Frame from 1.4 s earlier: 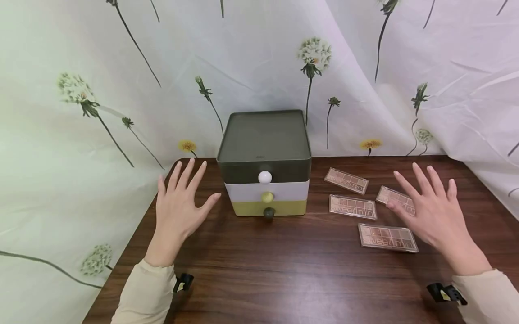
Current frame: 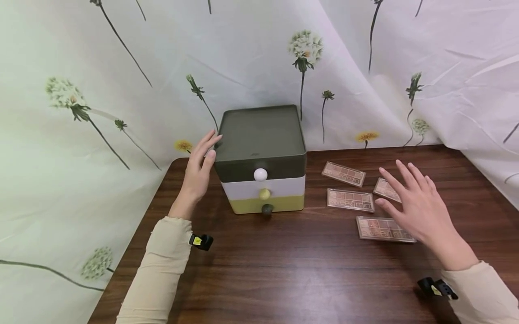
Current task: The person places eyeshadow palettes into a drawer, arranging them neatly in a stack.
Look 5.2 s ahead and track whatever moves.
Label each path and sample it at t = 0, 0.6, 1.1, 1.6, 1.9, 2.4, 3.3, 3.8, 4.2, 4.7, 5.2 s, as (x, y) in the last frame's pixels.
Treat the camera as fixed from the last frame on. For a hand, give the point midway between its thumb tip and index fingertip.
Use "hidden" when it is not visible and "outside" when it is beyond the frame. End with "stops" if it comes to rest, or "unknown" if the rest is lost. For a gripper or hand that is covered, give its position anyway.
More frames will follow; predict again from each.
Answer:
dark green drawer with white knob: (260, 167) (260, 167) (260, 167) (260, 167) (260, 167) (260, 167) (260, 168) (260, 173) (259, 178) (259, 183) (258, 189)
right hand: (367, 185) (356, 184) (335, 185) (297, 187) (274, 186) (252, 180) (249, 179) (250, 186) (249, 194) (248, 205) (247, 220)

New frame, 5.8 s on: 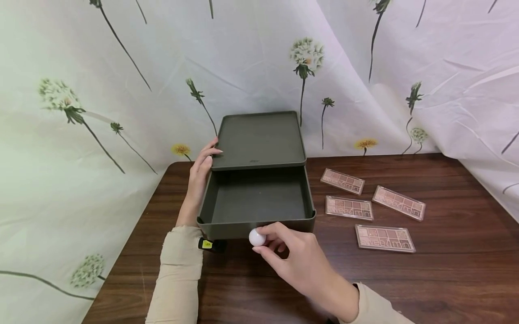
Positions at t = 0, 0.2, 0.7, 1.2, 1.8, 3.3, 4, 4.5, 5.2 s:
right hand: (246, 242) (246, 244) (245, 244) (247, 244) (295, 253) (381, 240) (378, 241) (377, 238) (378, 229)

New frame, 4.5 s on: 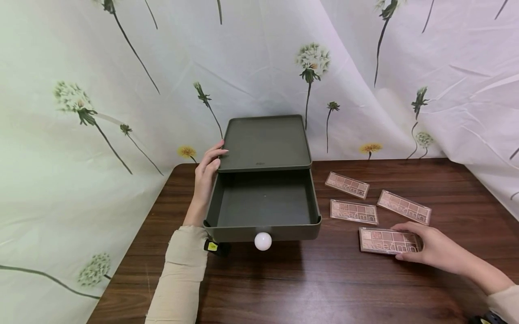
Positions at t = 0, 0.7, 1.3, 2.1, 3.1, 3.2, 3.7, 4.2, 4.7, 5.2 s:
clear-cased eyeshadow palette: (389, 241) (390, 231) (385, 222) (362, 201) (289, 188) (283, 187) (268, 188) (267, 194) (262, 201) (264, 206)
right hand: (381, 242) (383, 233) (383, 224) (358, 203) (286, 190) (281, 190) (262, 187) (258, 190) (256, 200) (260, 209)

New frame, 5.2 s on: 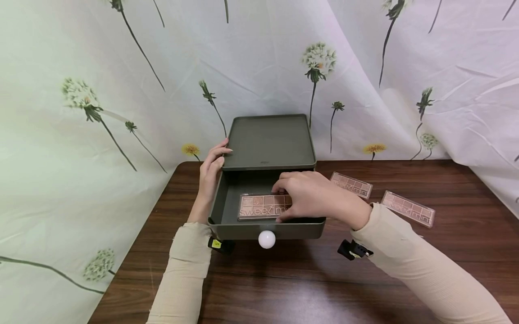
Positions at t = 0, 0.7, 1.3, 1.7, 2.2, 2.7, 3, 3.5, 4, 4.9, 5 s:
right hand: (264, 208) (266, 196) (307, 185) (336, 187) (352, 195) (356, 205) (354, 208) (348, 214) (346, 215) (351, 210) (352, 210)

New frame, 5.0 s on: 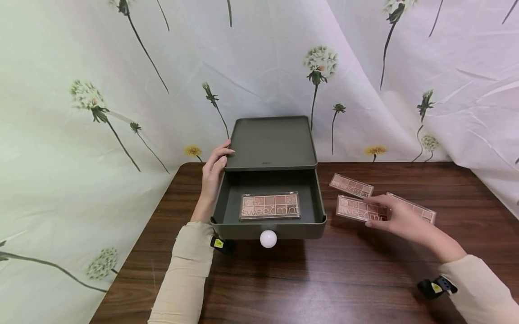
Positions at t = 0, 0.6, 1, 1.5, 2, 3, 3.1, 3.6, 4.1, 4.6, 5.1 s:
clear-cased eyeshadow palette: (362, 210) (372, 199) (374, 197) (360, 194) (328, 191) (276, 195) (273, 196) (270, 202) stops
right hand: (353, 211) (365, 203) (369, 202) (354, 199) (323, 197) (270, 201) (267, 202) (262, 207) (263, 208) (270, 191) (311, 185)

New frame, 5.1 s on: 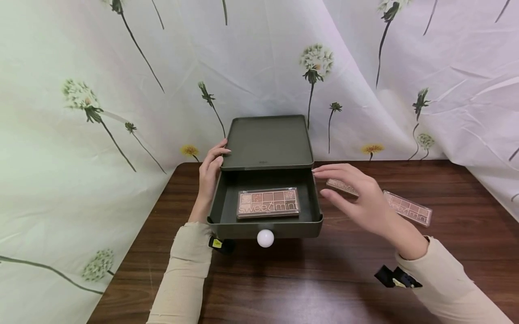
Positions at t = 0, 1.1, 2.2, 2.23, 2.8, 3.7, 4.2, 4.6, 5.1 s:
clear-cased eyeshadow palette: (406, 208) (406, 208) (406, 208) (406, 208) (407, 206) (406, 202) (409, 199) (410, 193) (410, 187)
right hand: (308, 183) (378, 200) (400, 205) (399, 205) (391, 208) (389, 204) (392, 201) (389, 197) (385, 195)

